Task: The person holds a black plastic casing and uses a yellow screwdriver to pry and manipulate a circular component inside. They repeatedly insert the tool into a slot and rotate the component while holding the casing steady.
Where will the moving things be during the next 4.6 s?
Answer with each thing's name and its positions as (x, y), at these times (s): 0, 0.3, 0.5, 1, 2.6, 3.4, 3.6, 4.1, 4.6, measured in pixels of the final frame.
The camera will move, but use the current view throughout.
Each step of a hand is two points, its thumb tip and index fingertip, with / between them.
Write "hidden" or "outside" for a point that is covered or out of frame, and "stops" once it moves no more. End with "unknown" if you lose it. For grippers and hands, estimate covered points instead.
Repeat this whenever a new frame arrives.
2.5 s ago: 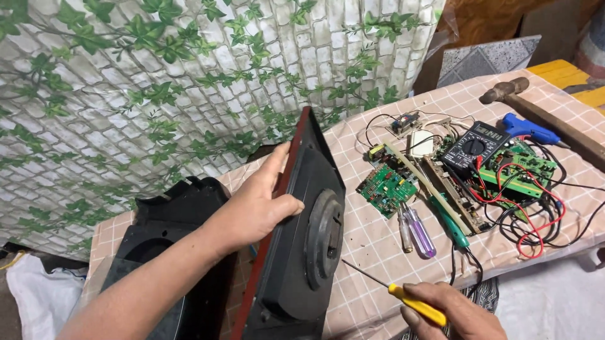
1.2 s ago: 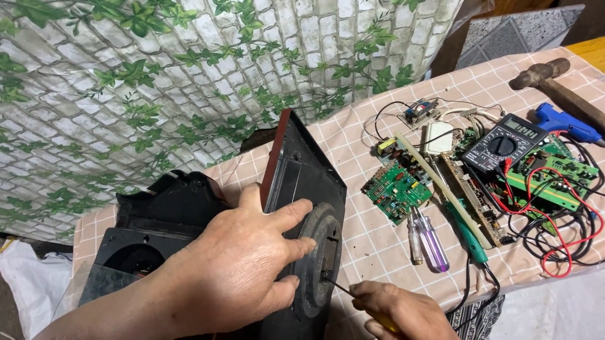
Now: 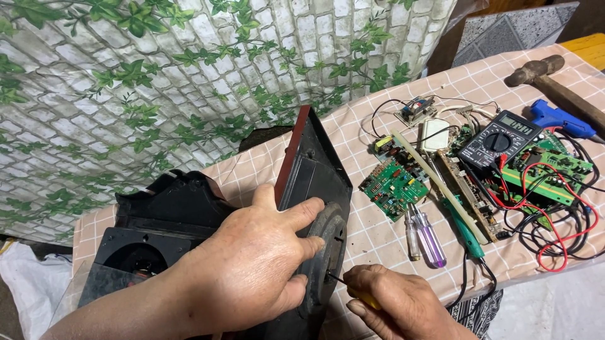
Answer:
yellow-handled screwdriver: (355, 291) (351, 293) (348, 296) (355, 305) (355, 325) (380, 306) (376, 319) (367, 312) (338, 299)
left hand: (302, 281)/(314, 252) (300, 283)/(316, 250) (297, 283)/(310, 254) (287, 290)/(312, 257) (271, 281)/(307, 250) (284, 290)/(316, 252) stops
right hand: (353, 306)/(349, 292) (344, 304)/(347, 295) (338, 307)/(337, 291) (348, 320)/(348, 300) (366, 337)/(358, 312) (401, 328)/(393, 310) outside/(384, 316) (376, 332)/(373, 313) (325, 311)/(339, 302)

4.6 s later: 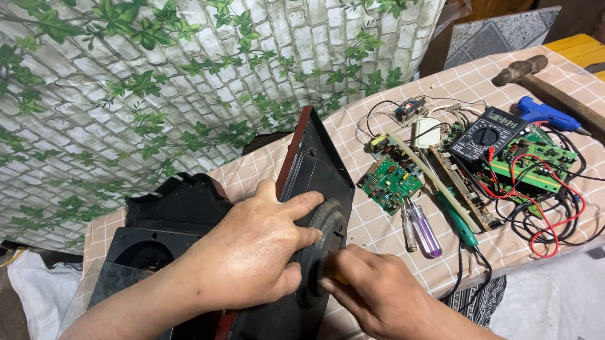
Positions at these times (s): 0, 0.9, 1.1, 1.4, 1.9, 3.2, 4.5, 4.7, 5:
black plastic clock casing with red rim: (304, 224) (301, 226) (301, 227) (300, 227) (297, 223) (293, 236) (295, 244) stops
yellow-handled screwdriver: (336, 276) (318, 270) (316, 271) (314, 271) (311, 265) (320, 273) stops
right hand: (324, 286)/(337, 279) (308, 278)/(321, 271) (307, 279)/(321, 272) (309, 279)/(318, 272) (314, 273)/(322, 263) (316, 278)/(329, 272) (325, 273)/(330, 266) (325, 276)/(329, 270) (322, 277)/(328, 269)

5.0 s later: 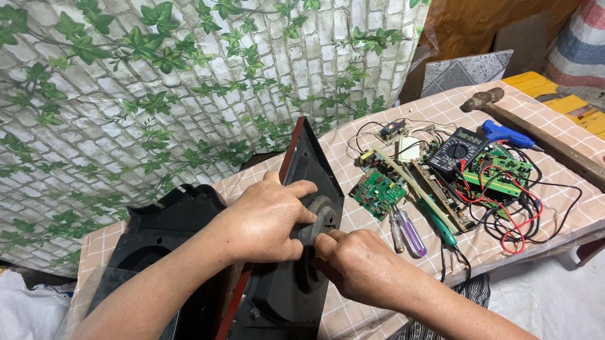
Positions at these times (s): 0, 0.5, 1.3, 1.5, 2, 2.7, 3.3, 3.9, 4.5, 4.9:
right hand: (322, 264)/(328, 256) (321, 265)/(327, 256) (317, 265)/(322, 260) (319, 266)/(322, 259) (320, 265)/(324, 259) (318, 265)/(323, 259) (323, 266)/(323, 262) (321, 265)/(325, 259) (318, 266)/(322, 261) (309, 256)/(333, 252)

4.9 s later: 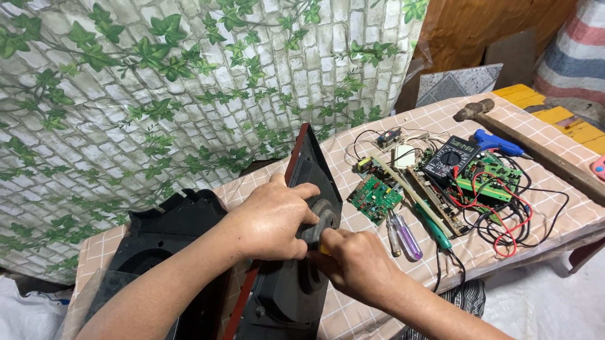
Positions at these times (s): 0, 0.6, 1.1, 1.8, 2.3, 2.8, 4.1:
black plastic clock casing with red rim: (300, 233) (281, 243) (277, 244) (266, 253) (273, 252) (272, 253) (281, 250)
yellow-handled screwdriver: (324, 248) (411, 272) (397, 269) (386, 249) (382, 263) stops
left hand: (299, 248)/(314, 231) (295, 221)/(277, 138) (255, 207)/(256, 175) (208, 237)/(211, 198) (224, 243)/(225, 207) (224, 251)/(225, 210) (259, 251)/(241, 203)
right hand: (312, 256)/(334, 253) (410, 282)/(411, 272) (395, 281)/(398, 271) (384, 260)/(390, 257) (332, 297)/(334, 277) (300, 295)/(301, 271) (311, 299)/(316, 266)

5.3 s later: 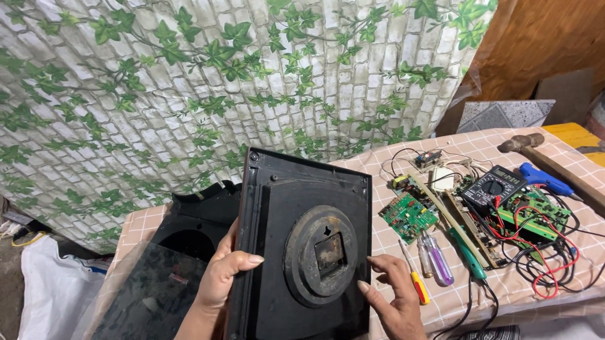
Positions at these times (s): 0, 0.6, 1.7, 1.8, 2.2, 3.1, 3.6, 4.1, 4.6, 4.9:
black plastic clock casing with red rim: (305, 248) (311, 252) (325, 260) (327, 261) (337, 263) (349, 257) (329, 248) (320, 240) (333, 246) (332, 259)
left hand: (252, 257)/(248, 216) (251, 270)/(256, 216) (261, 280)/(270, 214) (263, 280)/(273, 214) (280, 298)/(304, 217) (305, 290)/(325, 221) (276, 273)/(301, 249) (283, 244)/(293, 254) (323, 236)/(340, 237) (328, 256)/(350, 258)
right hand: (362, 285)/(367, 260) (346, 276)/(362, 231) (362, 284)/(371, 238) (363, 282)/(372, 239) (373, 282)/(372, 237) (395, 286)/(383, 231) (359, 278)/(378, 221) (342, 312)/(351, 269) (339, 335)/(366, 258) (358, 327)/(369, 266)

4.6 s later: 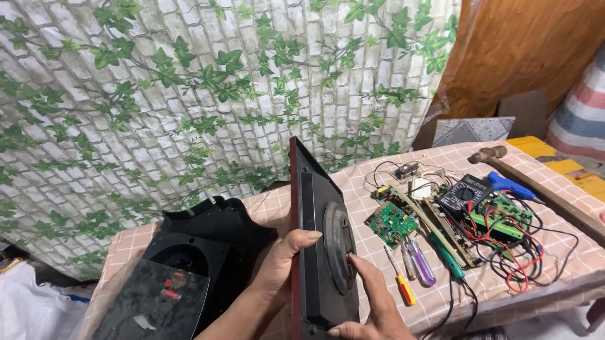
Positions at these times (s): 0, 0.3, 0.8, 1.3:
black plastic clock casing with red rim: (323, 246) (323, 255) (324, 258) (322, 251)
left hand: (314, 235)/(329, 237) (320, 252)/(340, 255) (319, 275)/(325, 230) (313, 268)/(330, 246)
right hand: (332, 330)/(354, 257) (349, 319)/(357, 263) (341, 307)/(353, 263) (336, 302)/(347, 257)

